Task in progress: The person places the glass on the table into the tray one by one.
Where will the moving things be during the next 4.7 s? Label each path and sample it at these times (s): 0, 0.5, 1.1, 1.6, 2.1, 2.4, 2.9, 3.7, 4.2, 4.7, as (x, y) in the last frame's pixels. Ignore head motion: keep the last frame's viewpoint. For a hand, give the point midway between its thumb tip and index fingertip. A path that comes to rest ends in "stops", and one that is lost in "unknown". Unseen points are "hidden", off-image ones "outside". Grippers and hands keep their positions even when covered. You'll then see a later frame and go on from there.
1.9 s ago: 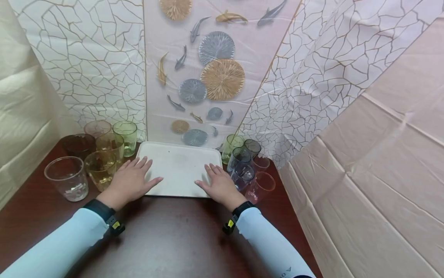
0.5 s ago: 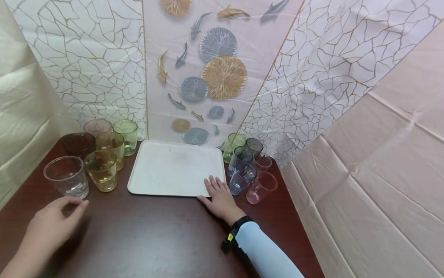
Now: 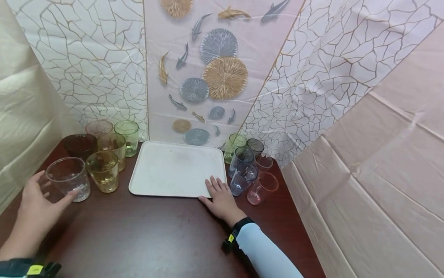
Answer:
large clear glass: (70, 178) (71, 180) (99, 196) (146, 164) (155, 137) (157, 134) (156, 135) (159, 132) stops
left hand: (68, 179) (75, 180) (103, 195) (150, 164) (157, 136) (157, 132) (156, 133) (160, 159) (111, 185) (105, 172)

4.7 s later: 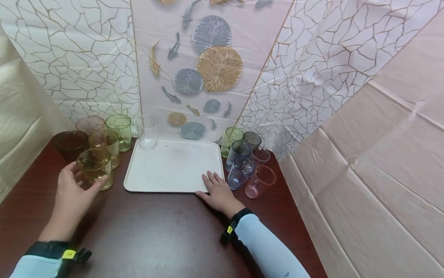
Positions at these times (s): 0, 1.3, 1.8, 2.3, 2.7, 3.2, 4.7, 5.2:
yellow glass: (96, 168) (139, 151) (143, 147) stops
large smoky gray glass: (71, 147) (71, 147) (71, 147) (71, 147) (71, 147) (71, 147) (78, 162) (118, 165)
left hand: (97, 169) (140, 146) (144, 141) (144, 142) (142, 148) (89, 161) (85, 156) (122, 161)

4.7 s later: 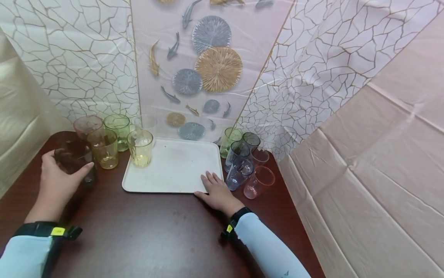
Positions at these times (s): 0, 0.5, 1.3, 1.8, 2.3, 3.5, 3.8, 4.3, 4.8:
large smoky gray glass: (76, 162) (116, 166) (134, 169) stops
pink glass: (259, 182) (259, 182) (259, 182) (259, 182) (259, 182) (259, 182) (260, 182) (259, 188) (212, 191)
left hand: (83, 156) (120, 162) (139, 168) (140, 170) (144, 176) stops

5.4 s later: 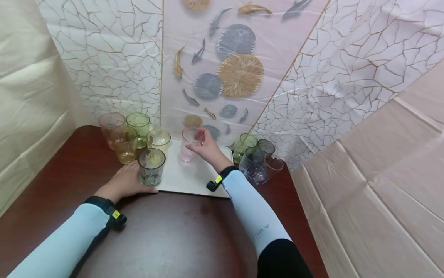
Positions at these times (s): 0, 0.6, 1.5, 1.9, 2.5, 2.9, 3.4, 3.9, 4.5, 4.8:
pink glass: (190, 146) (182, 135) (189, 130) stops
light blue glass: (255, 176) (255, 176) (255, 176) (255, 176) (255, 176) (253, 179) (253, 179) (225, 164) (184, 149) (182, 150)
right hand: (197, 138) (189, 128) (200, 134) (221, 175) (261, 176) (257, 174) (257, 173) (229, 159) (190, 143) (188, 145)

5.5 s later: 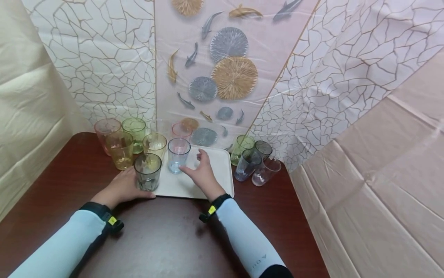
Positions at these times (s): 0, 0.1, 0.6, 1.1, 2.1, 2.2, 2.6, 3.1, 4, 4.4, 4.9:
small clear glass: (266, 171) (266, 171) (266, 171) (266, 171) (253, 184) (244, 183) (200, 175) (180, 175) (175, 176) stops
right hand: (196, 156) (204, 160) (258, 180) (278, 170) (260, 179) (250, 177) (207, 169) (186, 168) (191, 175) (247, 175) (255, 165)

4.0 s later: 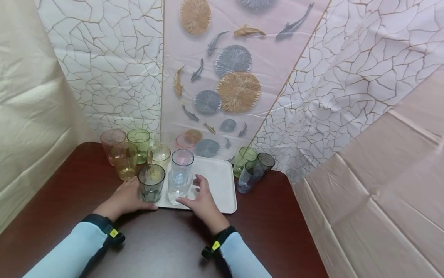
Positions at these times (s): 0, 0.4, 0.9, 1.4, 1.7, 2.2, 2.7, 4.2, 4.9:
blue glass: (250, 177) (250, 177) (250, 177) (250, 176) (250, 178) (232, 171) (207, 155) stops
right hand: (194, 185) (250, 186) (258, 175) (254, 174) (253, 174) (238, 169) (214, 152) (228, 161) (272, 167)

